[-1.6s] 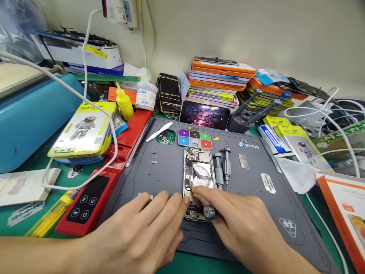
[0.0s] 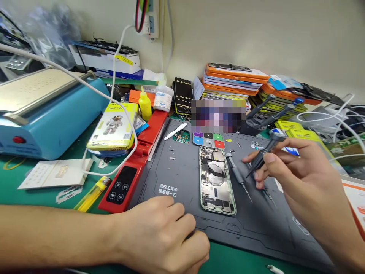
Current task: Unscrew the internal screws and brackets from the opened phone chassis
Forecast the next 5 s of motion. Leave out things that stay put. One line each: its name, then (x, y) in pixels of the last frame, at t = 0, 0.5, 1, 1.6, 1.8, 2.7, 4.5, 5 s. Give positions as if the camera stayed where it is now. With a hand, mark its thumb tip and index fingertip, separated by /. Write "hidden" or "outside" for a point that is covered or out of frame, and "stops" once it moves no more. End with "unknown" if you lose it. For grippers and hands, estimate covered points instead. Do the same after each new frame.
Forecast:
grey precision screwdriver with ribbed grip: (262, 156) (193, 159) (192, 160) (243, 178) (248, 188) (247, 191) hidden hidden
left hand: (198, 239)/(185, 242) (199, 235)/(183, 235) (198, 236)/(184, 238) (204, 214)/(207, 223) (208, 218)/(215, 216) (205, 213)/(205, 223) (206, 208)/(200, 223) (209, 224)/(208, 218)
right hand: (261, 148)/(269, 147) (194, 157)/(193, 149) (193, 158)/(190, 145) (252, 167)/(249, 146) (256, 177)/(253, 153) (253, 189)/(258, 163) unknown

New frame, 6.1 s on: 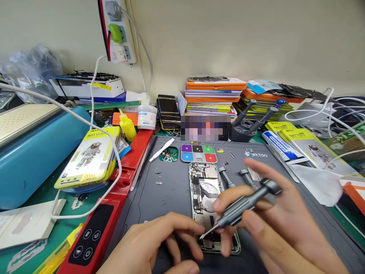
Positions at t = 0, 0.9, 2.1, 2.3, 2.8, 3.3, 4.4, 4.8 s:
grey precision screwdriver with ribbed grip: (240, 208) (229, 218) (225, 226) (224, 224) (221, 224) (222, 227) (228, 221) (260, 184)
left hand: (196, 266)/(200, 237) (185, 250)/(195, 220) (188, 253)/(198, 222) (190, 254)/(198, 223) (188, 255)/(196, 222) (187, 256)/(197, 220) (189, 260)/(199, 222) (189, 264)/(201, 226)
right hand: (251, 201)/(248, 163) (224, 230)/(231, 196) (243, 233)/(221, 201) (244, 230)/(216, 200) (244, 235)/(219, 202) (243, 238)/(214, 207) (237, 222)/(236, 189) (249, 168)/(238, 152)

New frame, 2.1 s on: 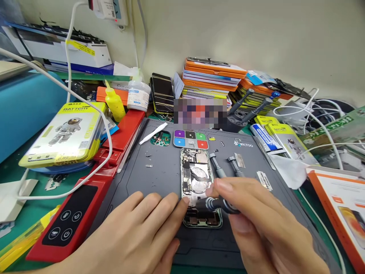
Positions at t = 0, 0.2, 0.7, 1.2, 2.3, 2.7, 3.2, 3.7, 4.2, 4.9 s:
grey precision screwdriver: (219, 169) (219, 169) (219, 169) (219, 169) (219, 169) (219, 169) (219, 169) (227, 172) (228, 168) (175, 197)
grey precision screwdriver with ribbed grip: (217, 204) (216, 203) (212, 202) (213, 205) (221, 200) (248, 168) hidden hidden hidden (224, 173)
left hand: (177, 228)/(187, 202) (178, 229)/(187, 203) (176, 230)/(185, 202) (175, 231)/(187, 200) (176, 234)/(189, 202) (176, 237)/(190, 205) (178, 237)/(189, 205) (177, 233)/(190, 204) (179, 234)/(190, 203) (171, 254)/(183, 246)
right hand: (230, 210)/(219, 180) (232, 207)/(213, 180) (231, 212)/(216, 181) (229, 214)/(212, 186) (227, 201)/(238, 168) (241, 153)/(232, 139) (221, 164)/(219, 161) (221, 164)/(225, 167) (229, 169)/(228, 161) (193, 207)/(175, 204)

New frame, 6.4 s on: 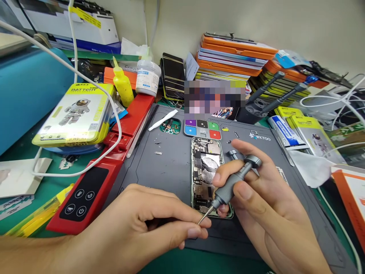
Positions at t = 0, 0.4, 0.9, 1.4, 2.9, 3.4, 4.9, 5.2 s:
left hand: (200, 227)/(213, 233) (202, 231)/(215, 232) (200, 233)/(213, 237) (201, 236)/(214, 241) (202, 234)/(215, 241) (203, 237)/(219, 241) (197, 229)/(216, 238) (195, 230)/(217, 241)
right hand: (237, 175)/(235, 144) (240, 176)/(238, 146) (234, 176)/(230, 146) (232, 176)/(228, 147) (234, 174)/(228, 145) (235, 176)/(228, 146) (235, 176)/(231, 143) (237, 176)/(233, 144)

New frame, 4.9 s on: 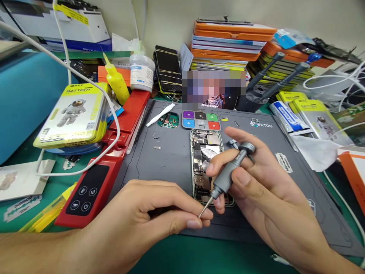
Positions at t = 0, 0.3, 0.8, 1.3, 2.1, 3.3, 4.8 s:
grey precision screwdriver: (226, 177) (227, 175) (234, 163) (246, 164) (223, 161) (219, 167) (249, 167)
left hand: (199, 217)/(217, 223) (197, 217)/(217, 226) (199, 217)/(217, 218) (196, 230)/(204, 239) (200, 228)/(205, 238) (203, 233)/(205, 240) (159, 156)/(155, 157)
right hand: (233, 162)/(228, 130) (235, 162)/(230, 130) (248, 148)/(238, 124) (230, 169)/(253, 141) (213, 174)/(229, 139) (235, 178)/(224, 145) (229, 176)/(292, 134)

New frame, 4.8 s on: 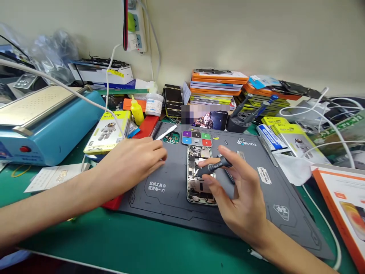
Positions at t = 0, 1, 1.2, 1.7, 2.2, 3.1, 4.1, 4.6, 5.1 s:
grey precision screwdriver: (212, 167) (225, 171) (226, 166) (223, 165) (205, 171) (188, 158) (213, 164) (213, 161) (214, 160)
left hand: (162, 163)/(159, 164) (182, 174)/(181, 174) (191, 178)/(188, 179) (191, 178)/(185, 181) (191, 208)/(187, 211) (192, 217)/(180, 219) (197, 188)/(196, 190) (194, 182)/(199, 183) (191, 179)/(200, 180)
right hand: (207, 177)/(221, 148) (216, 179)/(241, 152) (217, 175)/(245, 146) (215, 175)/(239, 145) (208, 179)/(209, 177) (191, 162)/(183, 155) (215, 159)/(222, 141) (215, 155)/(222, 139) (216, 154)/(224, 138)

